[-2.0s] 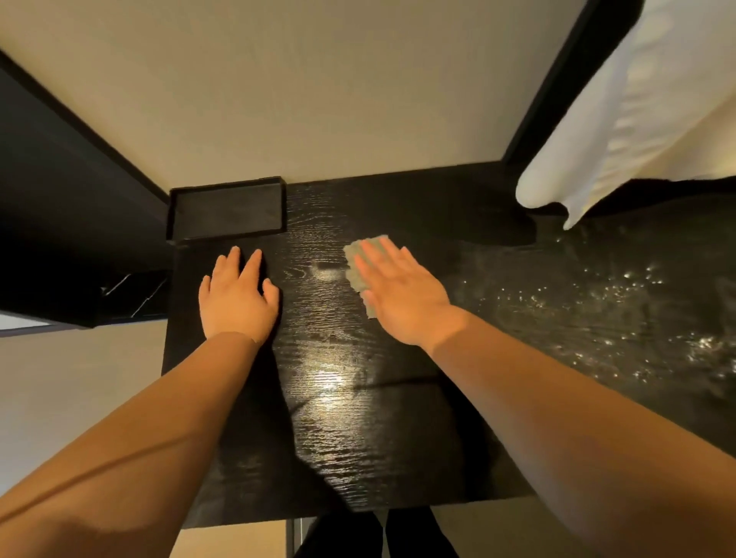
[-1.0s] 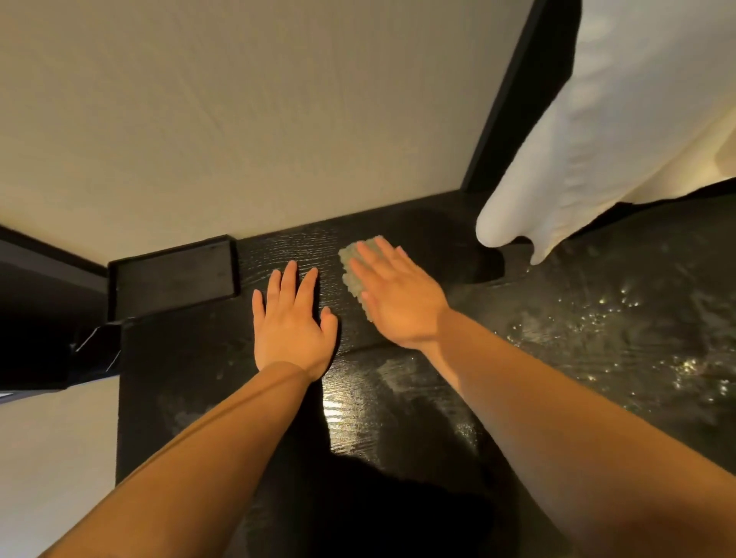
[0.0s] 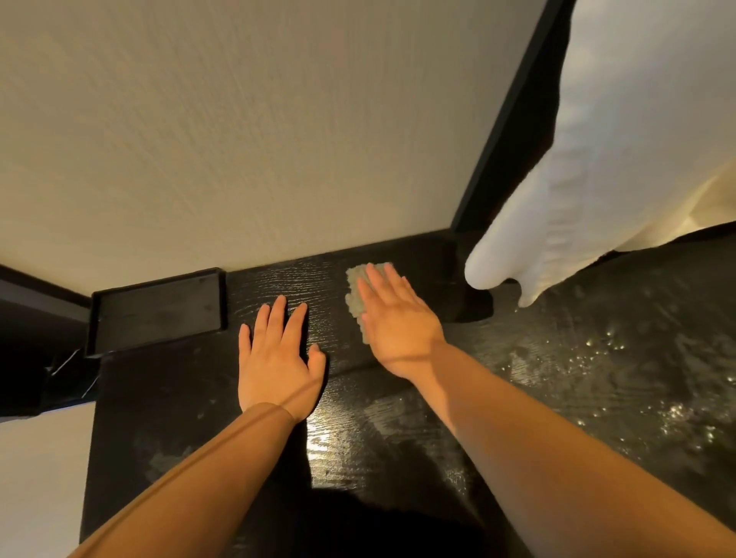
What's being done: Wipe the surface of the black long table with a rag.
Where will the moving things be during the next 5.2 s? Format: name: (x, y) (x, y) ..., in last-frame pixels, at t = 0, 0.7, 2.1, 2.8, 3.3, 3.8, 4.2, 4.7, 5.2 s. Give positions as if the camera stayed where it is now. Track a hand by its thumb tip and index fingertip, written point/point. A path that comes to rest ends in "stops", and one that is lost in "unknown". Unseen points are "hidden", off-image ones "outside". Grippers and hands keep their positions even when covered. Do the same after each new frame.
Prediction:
small grey rag: (368, 292) (429, 284) (344, 415) (441, 427) (451, 465) (458, 518) (432, 554) (547, 505) (605, 469)
left hand: (312, 343)/(300, 303) (313, 343)/(299, 302) (318, 357)/(311, 319) (333, 462)/(318, 402) (332, 457)/(316, 402) (394, 532)/(367, 466) (395, 527)/(369, 465) (394, 526)/(369, 466) (399, 533)/(369, 466)
right hand: (368, 310)/(366, 275) (425, 304)/(435, 266) (343, 449)/(337, 398) (438, 462)/(442, 406) (452, 506)/(449, 444) outside/(461, 504) outside/(418, 549) (539, 551)/(539, 485) (597, 506)/(599, 448)

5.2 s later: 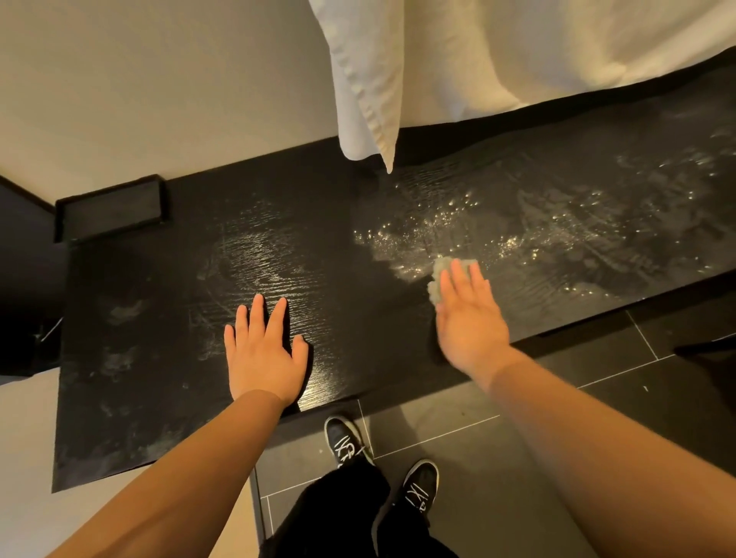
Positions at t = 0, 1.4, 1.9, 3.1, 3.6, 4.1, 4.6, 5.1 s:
small grey rag: (450, 280) (353, 300) (337, 293) (339, 245) (348, 238) (395, 194) (411, 168) (434, 183)
left hand: (297, 333)/(279, 299) (296, 332)/(279, 300) (296, 333)/(279, 301) (304, 273)/(291, 246) (309, 261)/(292, 243) (334, 241)/(315, 216) stops
right hand: (444, 305)/(446, 267) (367, 321)/(350, 284) (343, 324)/(328, 287) (342, 271)/(330, 244) (357, 267)/(344, 229) (392, 223)/(388, 185) (414, 187)/(412, 156) (435, 203)/(431, 176)

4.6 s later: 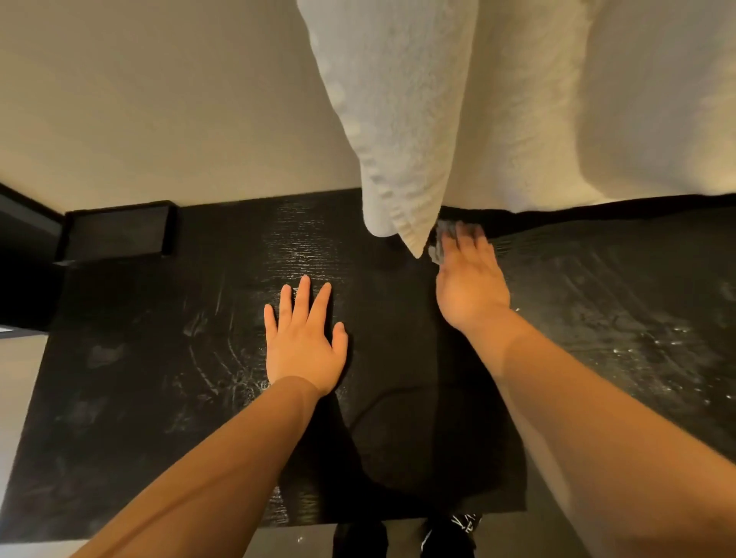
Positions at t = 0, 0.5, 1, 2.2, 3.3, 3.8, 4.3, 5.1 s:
small grey rag: (449, 244) (471, 272) (467, 315) (509, 406) (474, 446) (496, 437) (534, 429) (595, 386)
left hand: (338, 320)/(324, 284) (337, 319)/(323, 284) (338, 320)/(322, 283) (369, 405)/(354, 357) (391, 435)/(364, 390) stops
right hand: (447, 269)/(452, 229) (467, 298)/(470, 261) (464, 347)/(465, 303) (506, 446)/(504, 394) (482, 483)/(471, 430) (510, 474)/(494, 424) (532, 467)/(528, 413) (593, 418)/(591, 371)

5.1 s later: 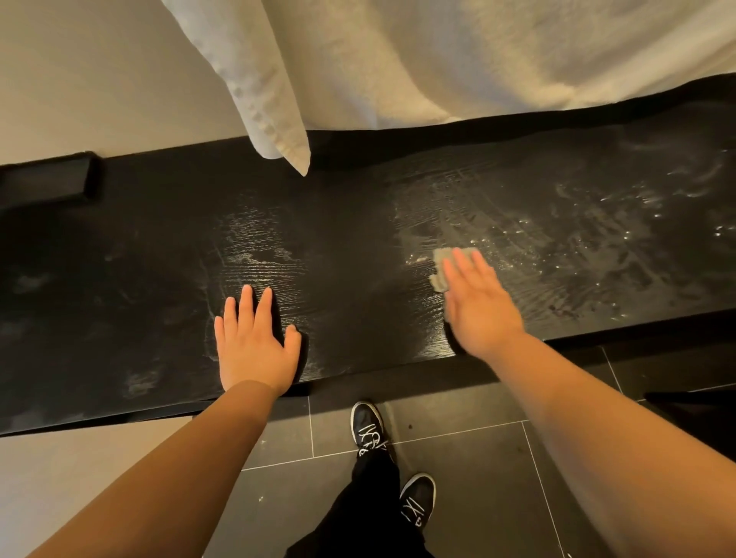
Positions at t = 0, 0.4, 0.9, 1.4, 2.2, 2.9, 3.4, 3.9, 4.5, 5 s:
small grey rag: (452, 268) (380, 284) (395, 277) (433, 280) (433, 308) (438, 237) (408, 238) (387, 238) (371, 226) (376, 213)
left hand: (288, 324)/(264, 291) (287, 325)/(263, 291) (288, 323)/(264, 290) (286, 324)/(263, 291) (298, 328)/(293, 296) (352, 269)/(342, 236) (351, 268)/(343, 237) (352, 252)/(339, 220) (351, 245)/(334, 214) (352, 245)/(335, 214)
right hand: (452, 294)/(450, 258) (383, 312)/(373, 276) (392, 305)/(392, 267) (429, 305)/(434, 266) (438, 335)/(430, 296) (437, 259)/(436, 229) (415, 262)/(405, 234) (389, 263)/(382, 233) (381, 249)/(367, 220) (383, 237)/(373, 206)

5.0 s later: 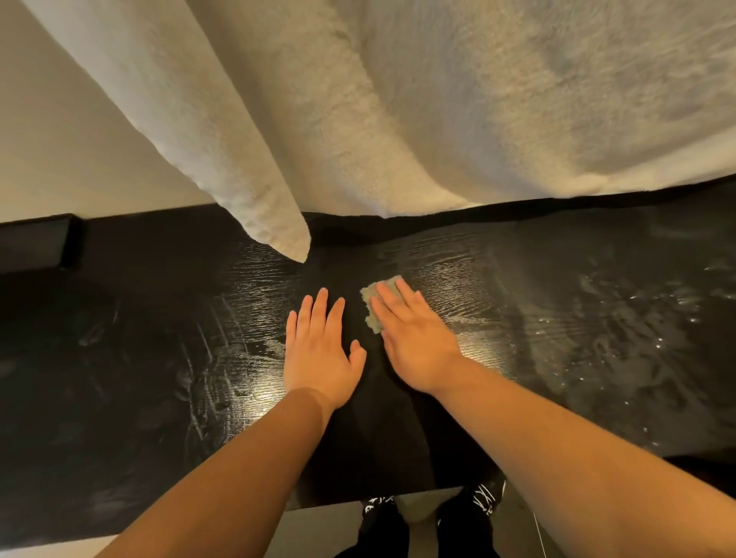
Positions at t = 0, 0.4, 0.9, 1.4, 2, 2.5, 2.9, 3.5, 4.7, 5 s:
small grey rag: (382, 301) (433, 257) (447, 237) (439, 238) (473, 238) (462, 233) (504, 223) (542, 222) (538, 253) (516, 285)
left hand: (354, 339)/(337, 298) (353, 339)/(337, 299) (354, 337)/(338, 297) (354, 339)/(337, 300) (415, 280)/(393, 249) (417, 281)/(392, 250) (416, 281)/(393, 250) (416, 281)/(393, 250) (420, 282)/(393, 250) (423, 282)/(397, 252)
right hand: (388, 330)/(378, 293) (425, 281)/(424, 243) (443, 255)/(445, 224) (440, 261)/(435, 226) (474, 259)/(470, 228) (469, 249)/(458, 222) (502, 238)/(498, 214) (535, 244)/(534, 215) (531, 278)/(536, 243) (519, 312)/(514, 274)

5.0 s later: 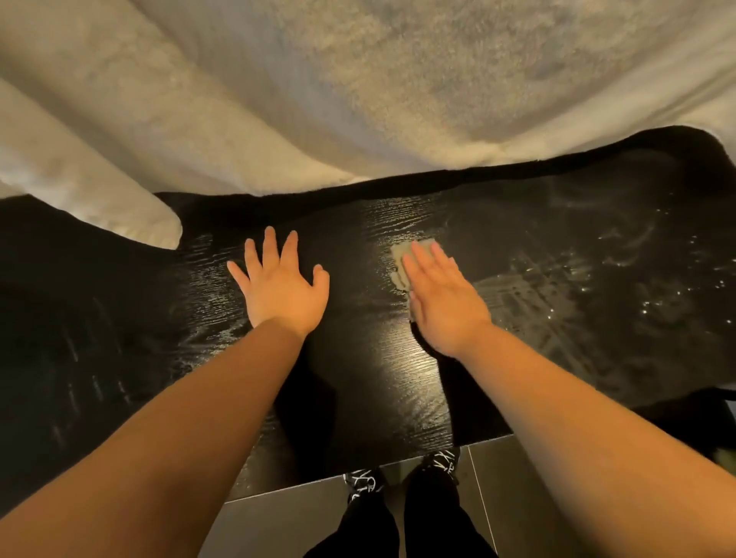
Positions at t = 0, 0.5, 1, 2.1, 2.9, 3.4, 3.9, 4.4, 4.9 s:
small grey rag: (413, 263) (404, 308) (397, 322) (404, 370) (486, 381) (479, 386) (485, 367) (499, 354) (587, 327)
left hand: (317, 265)/(291, 234) (358, 314)/(347, 271) (360, 314)/(349, 271) (356, 312)/(350, 274) (390, 375)/(362, 329) (405, 379)/(369, 328) (405, 376)/(371, 327) (403, 374)/(370, 327) (397, 374)/(379, 329)
right hand: (416, 292)/(411, 252) (405, 342)/(402, 299) (399, 361)/(395, 318) (401, 405)/(402, 359) (490, 416)/(479, 369) (493, 422)/(475, 376) (484, 403)/(475, 358) (498, 390)/(493, 340) (574, 354)/(579, 313)

